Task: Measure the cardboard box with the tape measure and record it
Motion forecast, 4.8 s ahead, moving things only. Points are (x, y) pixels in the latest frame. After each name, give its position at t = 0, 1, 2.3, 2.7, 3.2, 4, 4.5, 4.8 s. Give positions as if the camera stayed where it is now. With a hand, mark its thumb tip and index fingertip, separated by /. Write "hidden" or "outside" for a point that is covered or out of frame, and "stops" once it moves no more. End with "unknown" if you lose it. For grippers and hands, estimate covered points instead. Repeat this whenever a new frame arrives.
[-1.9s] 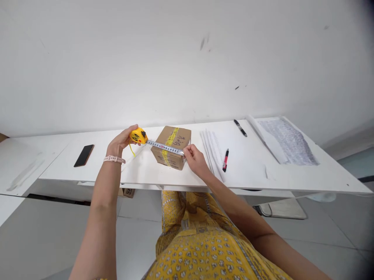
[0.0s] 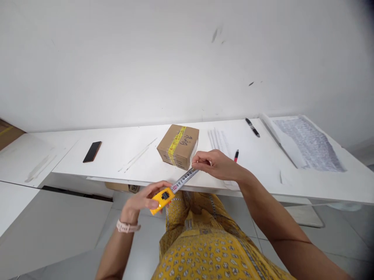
yellow tape measure: (162, 199) (171, 147) (174, 161) (175, 162) (165, 191) (212, 164) (208, 151) (206, 153)
cardboard box with yellow tape: (178, 146) (179, 133) (180, 131) (179, 133) (178, 138) (178, 135) stops
red and black pen: (236, 157) (236, 157) (236, 157) (236, 157) (236, 157) (236, 157) (277, 140) (284, 137)
left hand: (159, 206)/(174, 188) (171, 141)/(176, 143) (176, 159)/(176, 151) (176, 160)/(176, 153) (163, 189)/(169, 177) (217, 172)/(212, 147) (217, 159)/(220, 148) (241, 182)/(242, 176)
right hand: (192, 161)/(194, 165) (188, 125)/(183, 118) (190, 120)/(179, 116) (189, 122)/(178, 117) (185, 153)/(176, 144) (248, 156)/(244, 157) (257, 153)/(249, 148) (259, 158)/(258, 159)

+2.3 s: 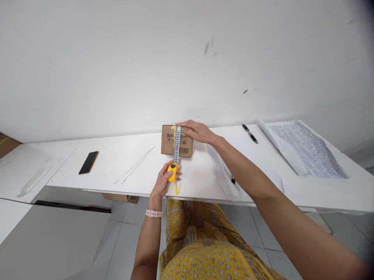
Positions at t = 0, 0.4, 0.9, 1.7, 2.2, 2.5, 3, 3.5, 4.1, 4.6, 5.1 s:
yellow tape measure: (172, 173) (174, 174) (164, 207) (212, 176) (208, 161) (205, 163) stops
cardboard box with yellow tape: (178, 141) (177, 142) (175, 148) (175, 145) stops
red and black pen: (233, 180) (233, 180) (233, 180) (233, 180) (274, 159) (281, 161) (268, 172) (259, 173) (258, 176) (260, 178) (262, 180)
left hand: (175, 171)/(175, 162) (175, 172)/(175, 164) (161, 206)/(167, 191) (218, 184)/(211, 158) (217, 170)/(220, 158) (243, 193)/(244, 187) (236, 197)/(242, 191) stops
right hand: (187, 130)/(176, 126) (186, 133)/(175, 128) (183, 165)/(174, 156) (248, 166)/(245, 167) (258, 162)/(249, 157) (260, 169)/(259, 169) (245, 174)/(247, 179) (242, 176)/(251, 184) stops

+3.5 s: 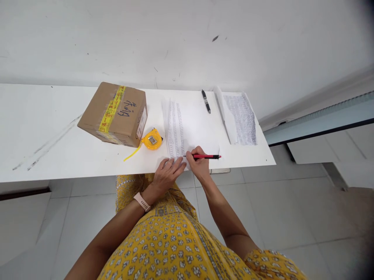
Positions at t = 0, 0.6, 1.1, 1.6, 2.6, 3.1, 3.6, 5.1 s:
yellow tape measure: (153, 140) (153, 140) (153, 140) (153, 140) (153, 140) (153, 140) (154, 138) (118, 176)
red and black pen: (202, 156) (201, 157) (202, 156) (203, 157) (203, 157) (202, 156) (188, 142) (188, 142)
left hand: (177, 171)/(186, 165) (178, 171)/(185, 165) (177, 171)/(186, 165) (177, 171)/(186, 165) (178, 170)/(185, 165) (178, 170)/(186, 165) (160, 159)/(166, 152) (96, 201)/(108, 172)
right hand: (187, 152)/(193, 159) (187, 152)/(192, 159) (187, 151)/(192, 159) (188, 151)/(193, 159) (189, 151)/(194, 158) (190, 150)/(194, 158) (209, 143)/(202, 131) (128, 192)/(128, 176)

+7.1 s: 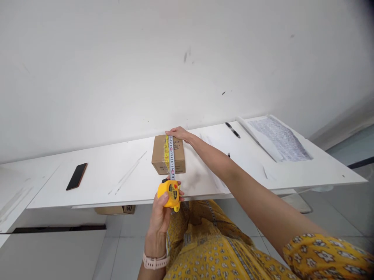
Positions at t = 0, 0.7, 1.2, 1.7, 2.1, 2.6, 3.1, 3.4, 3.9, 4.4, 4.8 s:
yellow tape measure: (169, 194) (132, 152) (141, 151) (143, 150) (143, 151) (173, 221) (170, 226) (150, 206) (168, 168) (172, 154) (174, 159)
cardboard box with yellow tape: (169, 154) (169, 154) (169, 154) (169, 154) (169, 154) (169, 154) (169, 154) (168, 153) (171, 145) (171, 143) (170, 141)
left hand: (167, 191)/(171, 178) (127, 154)/(134, 149) (140, 152)/(144, 148) (141, 150)/(147, 148) (144, 151)/(147, 149) (174, 238)/(178, 205) (155, 229)/(171, 208) (138, 210)/(148, 189) (165, 166)/(169, 155) (171, 149)/(174, 145) (175, 156)/(176, 149)
right hand: (163, 134)/(170, 137) (192, 147)/(197, 155) (179, 155)/(182, 159) (177, 156)/(180, 155) (177, 156)/(180, 158) (184, 191)/(190, 192) (177, 175)/(172, 162) (172, 165)/(169, 148) (179, 139)/(172, 130) (180, 134)/(166, 125) (173, 127)/(165, 127)

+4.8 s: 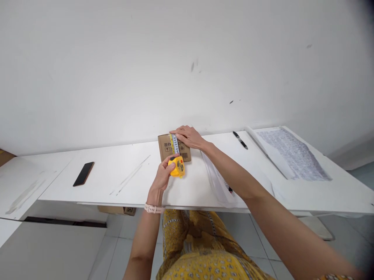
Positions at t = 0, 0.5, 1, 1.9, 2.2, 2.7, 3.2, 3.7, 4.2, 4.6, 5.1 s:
yellow tape measure: (176, 166) (176, 180) (173, 179) (163, 201) (176, 224) (214, 219) (229, 155) (218, 163) (216, 166) stops
red and black pen: (230, 189) (230, 189) (230, 189) (230, 189) (230, 189) (230, 189) (230, 189) (250, 170) (264, 166) (261, 169) (246, 168)
left hand: (177, 164)/(179, 157) (181, 180)/(179, 171) (177, 181)/(177, 171) (161, 204)/(165, 186) (179, 233)/(180, 210) (214, 239)/(209, 199) (232, 164)/(231, 148) (221, 171)/(222, 161) (224, 194)/(222, 178) (224, 195)/(229, 189) (234, 204)/(235, 196)
right hand: (177, 134)/(169, 133) (176, 129)/(171, 127) (175, 128)/(171, 128) (175, 144)/(171, 142) (198, 159)/(189, 152) (225, 196)/(225, 202) (245, 178)/(239, 178) (231, 173)/(234, 166) (262, 185)/(253, 175) (266, 188)/(253, 175) (250, 178)/(239, 177)

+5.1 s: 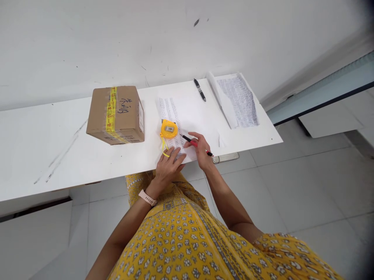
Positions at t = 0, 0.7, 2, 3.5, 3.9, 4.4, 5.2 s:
red and black pen: (197, 145) (204, 147) (200, 147) stops
right hand: (199, 139)/(189, 138) (188, 145)/(194, 151) stops

